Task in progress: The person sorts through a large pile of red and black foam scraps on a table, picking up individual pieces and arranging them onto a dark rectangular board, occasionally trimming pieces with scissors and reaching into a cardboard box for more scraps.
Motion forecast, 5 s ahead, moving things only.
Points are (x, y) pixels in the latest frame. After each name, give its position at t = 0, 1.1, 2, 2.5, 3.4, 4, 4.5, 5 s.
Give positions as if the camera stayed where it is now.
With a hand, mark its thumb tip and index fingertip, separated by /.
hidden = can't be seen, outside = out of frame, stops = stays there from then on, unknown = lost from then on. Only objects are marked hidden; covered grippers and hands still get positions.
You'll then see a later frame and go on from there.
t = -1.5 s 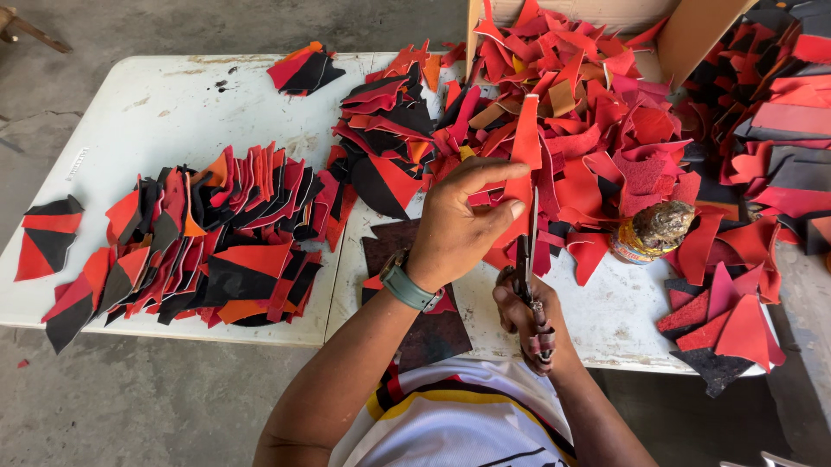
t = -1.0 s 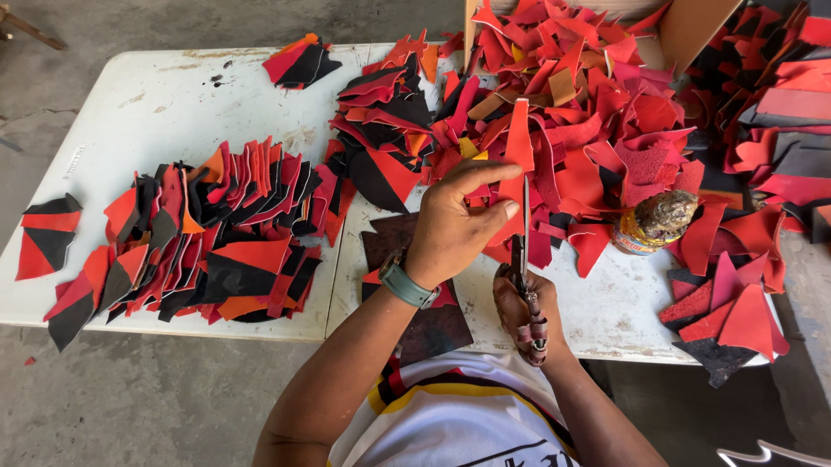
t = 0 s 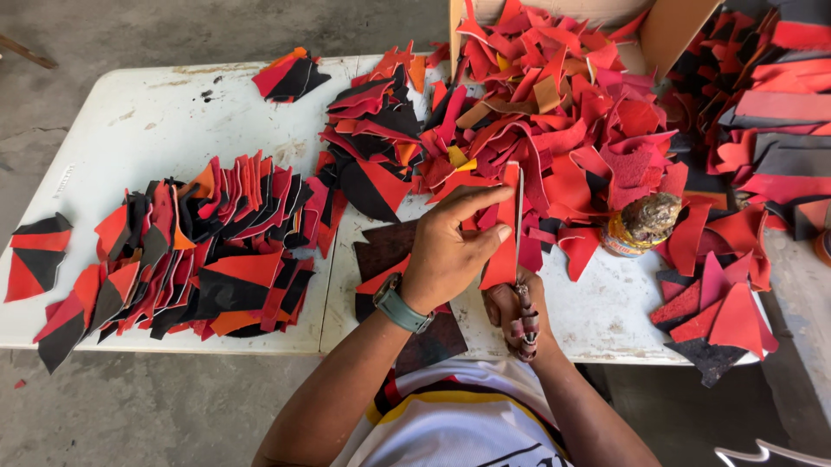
large scissors with wrapped handles: (521, 279) (530, 281) (551, 268) stops
tapered red strip: (503, 231) (479, 211) (471, 277) (440, 252) (429, 271) stops
left hand: (505, 227)/(508, 185) (451, 219)/(474, 210) (466, 276)/(480, 270) (417, 283)/(419, 266) (411, 301)/(425, 279) (396, 265)/(408, 234) (383, 272)/(381, 246) (375, 260)/(373, 237)
right hand: (487, 281)/(489, 293) (501, 289)/(512, 287) (551, 277)/(572, 257) (457, 267)/(462, 255) (441, 295)/(448, 279) (442, 294)/(447, 282) (444, 294)/(448, 281) (451, 276)/(451, 272)

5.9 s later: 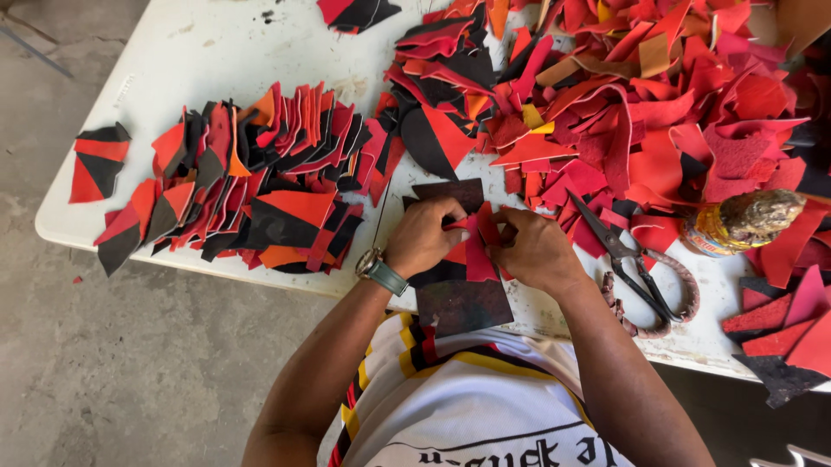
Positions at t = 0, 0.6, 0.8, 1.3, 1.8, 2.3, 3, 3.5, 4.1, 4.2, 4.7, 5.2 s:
tapered red strip: (490, 231) (512, 251) (509, 250) (506, 222) (304, 200) (309, 219) stops
black, red and crimson patchwork piece: (461, 246) (477, 254) (474, 253) (481, 227) (270, 204) (275, 223) (278, 214) stops
rounded black piece with red wedge: (436, 140) (436, 140) (436, 140) (436, 140) (436, 140) (436, 140) (436, 140) (443, 144) (455, 240) (456, 241) (459, 203) (460, 241)
left hand: (467, 234)/(460, 218) (485, 225)/(479, 213) (485, 224)/(473, 217) (487, 209)/(473, 173) (266, 191)/(264, 167) (290, 211)/(296, 189) (309, 187)/(293, 155) (438, 134)/(419, 105) (427, 227)/(417, 203) (435, 230)/(450, 198) (440, 218)/(426, 216) (434, 250)/(425, 259)
right hand: (488, 251)/(493, 224) (523, 249)/(505, 223) (522, 254)/(506, 229) (515, 236)/(504, 207) (525, 265)/(522, 244) (519, 267)/(519, 250) (518, 269)/(520, 254) (475, 338)/(470, 287) (481, 340)/(481, 295) stops

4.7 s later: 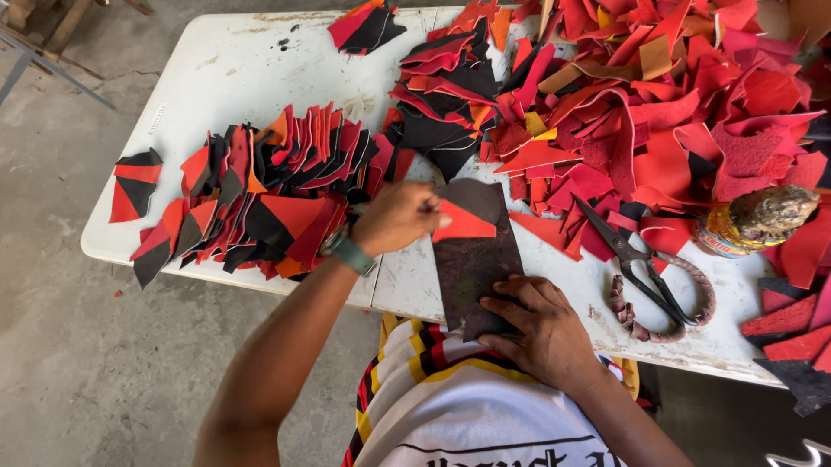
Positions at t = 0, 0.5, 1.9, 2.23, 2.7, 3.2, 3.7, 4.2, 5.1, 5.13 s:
large scissors with wrapped handles: (632, 259) (632, 259) (647, 215) (673, 206) (576, 227) (566, 229) (570, 226) (568, 231) (634, 258) (634, 258)
rounded black piece with red wedge: (464, 211) (465, 248) (515, 219) (532, 194) (525, 116) (524, 124) (519, 158) (512, 170) (482, 259) (476, 261)
left hand: (444, 226)/(431, 225) (440, 257)/(431, 266) (490, 202)/(477, 162) (538, 255)/(516, 191) (558, 169)/(563, 115) (559, 168)/(560, 118) (563, 204)/(555, 151) (558, 211)/(543, 161) (464, 241)/(459, 234) (461, 242)/(456, 234)
right hand: (483, 343)/(486, 300) (479, 342)/(480, 301) (571, 238)/(604, 240) (588, 221)/(611, 222) (542, 254)/(545, 253) (533, 235)/(535, 257) (540, 241)/(539, 235) (543, 238)/(548, 256) (507, 207)/(517, 195) (509, 204)/(518, 194)

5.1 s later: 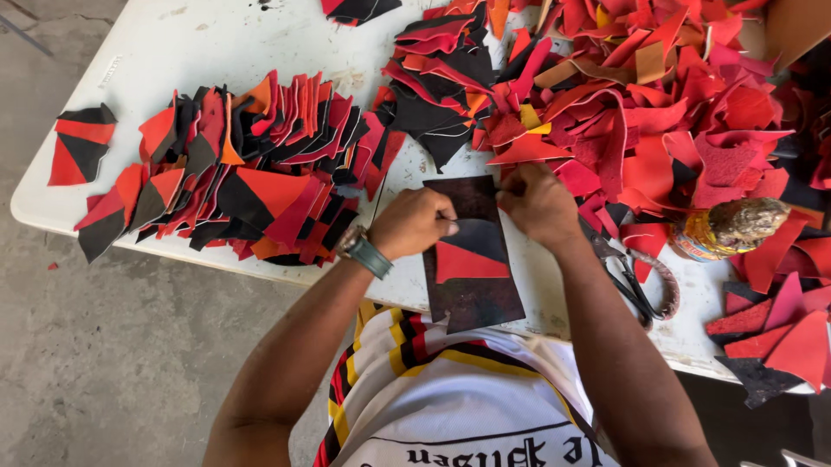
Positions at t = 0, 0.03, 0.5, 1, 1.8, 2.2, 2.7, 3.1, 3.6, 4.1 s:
rounded black piece with red wedge: (470, 250) (464, 252) (448, 250) (443, 248) (443, 247) (440, 248) (443, 241) stops
left hand: (455, 231)/(450, 223) (451, 232)/(446, 223) (429, 231)/(427, 219) (425, 230)/(419, 222) (402, 238)/(400, 216) (401, 237)/(398, 218) (472, 329)/(481, 306) (461, 324)/(479, 312) (461, 329)/(478, 316) (458, 328)/(471, 315)
right hand: (499, 199)/(510, 188) (502, 196)/(511, 187) (550, 325)/(550, 296) (497, 325)/(499, 302) (496, 324)/(497, 302) (496, 327)/(497, 303) (507, 323)/(515, 297) (600, 277)/(608, 261) (574, 161)/(572, 159) (575, 186)/(585, 185)

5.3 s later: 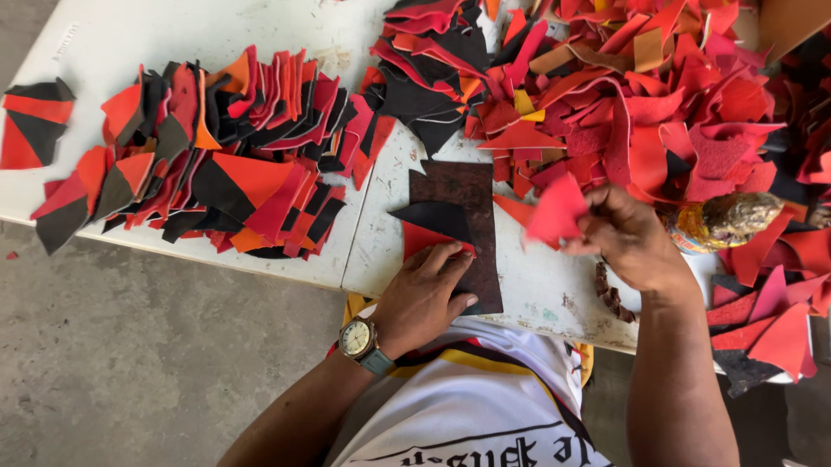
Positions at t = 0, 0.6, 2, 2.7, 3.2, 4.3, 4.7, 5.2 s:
pinkish-red scrap: (556, 211) (495, 319) hidden hidden hidden hidden hidden hidden
crimson angular scrap: hidden hidden hidden (573, 217) (620, 185) (481, 226) stops
crusty glue jar with yellow label: (721, 222) (721, 222) (738, 221) (720, 221) stops
left hand: (476, 300)/(470, 252) (497, 307)/(495, 296) (469, 315)/(471, 291) (446, 326)/(457, 305) (463, 293)/(456, 259) (448, 258)/(462, 242) (443, 267)/(464, 239) (448, 263)/(463, 225)
right hand: (583, 232)/(577, 213) (518, 325)/(518, 303) (682, 214)/(798, 176) (594, 227)/(567, 188) (642, 197)/(638, 211) (472, 263)/(501, 215) (472, 282)/(479, 251) (477, 271)/(478, 257)

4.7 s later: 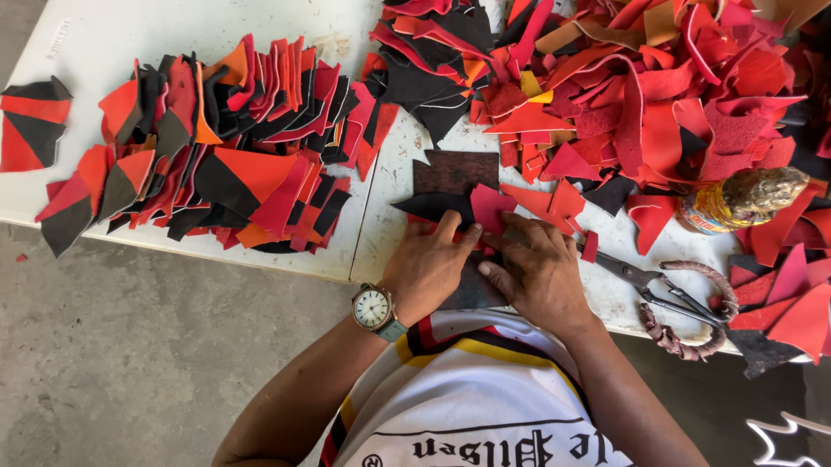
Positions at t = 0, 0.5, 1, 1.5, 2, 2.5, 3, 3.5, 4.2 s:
rounded black piece with red wedge: (436, 218) (434, 217) (436, 228) (435, 230) (434, 230) (436, 240) (435, 238) (432, 245) (441, 242)
crimson angular scrap: (491, 213) (490, 213) (492, 230) (492, 211) (493, 217) (494, 215) (493, 213) (498, 223) (497, 237)
left hand: (453, 257)/(473, 227) (458, 253)/(473, 213) (456, 268)/(473, 233) (464, 258)/(475, 227) (459, 259)/(477, 234) (479, 269)/(490, 252) (471, 264)/(478, 248) (469, 252)/(471, 233) (469, 249)/(474, 230)
right hand: (483, 271)/(490, 240) (488, 261)/(488, 246) (492, 293)/(488, 271) (486, 270)/(491, 251) (503, 292)/(493, 262) (517, 245)/(520, 210) (494, 271)/(497, 243) (501, 295)/(490, 257) (497, 302)/(491, 275)

